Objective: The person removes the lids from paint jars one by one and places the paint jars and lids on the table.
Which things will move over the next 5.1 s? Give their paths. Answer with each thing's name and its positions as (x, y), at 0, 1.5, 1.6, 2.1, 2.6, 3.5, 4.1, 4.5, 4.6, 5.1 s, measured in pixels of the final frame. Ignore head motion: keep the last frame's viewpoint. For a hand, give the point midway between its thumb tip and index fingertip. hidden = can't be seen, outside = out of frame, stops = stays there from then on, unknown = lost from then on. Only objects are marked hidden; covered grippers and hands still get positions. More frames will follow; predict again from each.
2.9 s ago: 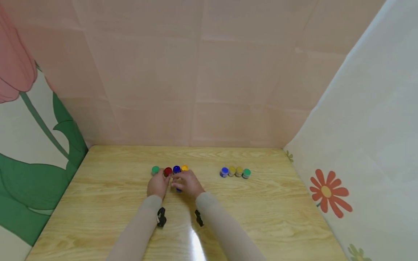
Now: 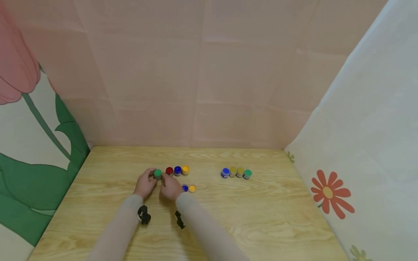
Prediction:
green paint jar: (157, 176) (164, 183) stops
green jar lid: (157, 173) (164, 179) stops
left hand: (167, 174) (174, 181) stops

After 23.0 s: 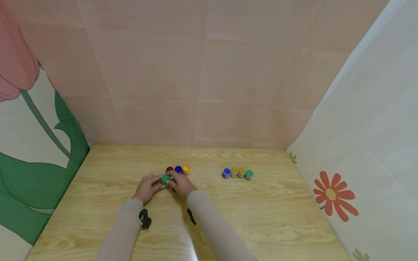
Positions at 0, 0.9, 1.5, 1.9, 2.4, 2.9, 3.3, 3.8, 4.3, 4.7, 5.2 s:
green paint jar: (165, 182) (165, 181) (161, 176) (161, 174) stops
green jar lid: (166, 178) (173, 179) (175, 181) (169, 187) (169, 189) stops
left hand: (175, 180) (175, 180) (171, 175) (171, 173) (171, 172) (171, 172) (171, 172) (172, 169) (214, 170) (232, 175) (234, 173)
right hand: (177, 179) (184, 182) (184, 184) (177, 186) (178, 190) (178, 190) (180, 189) (208, 182) (233, 180) (242, 179) (240, 179)

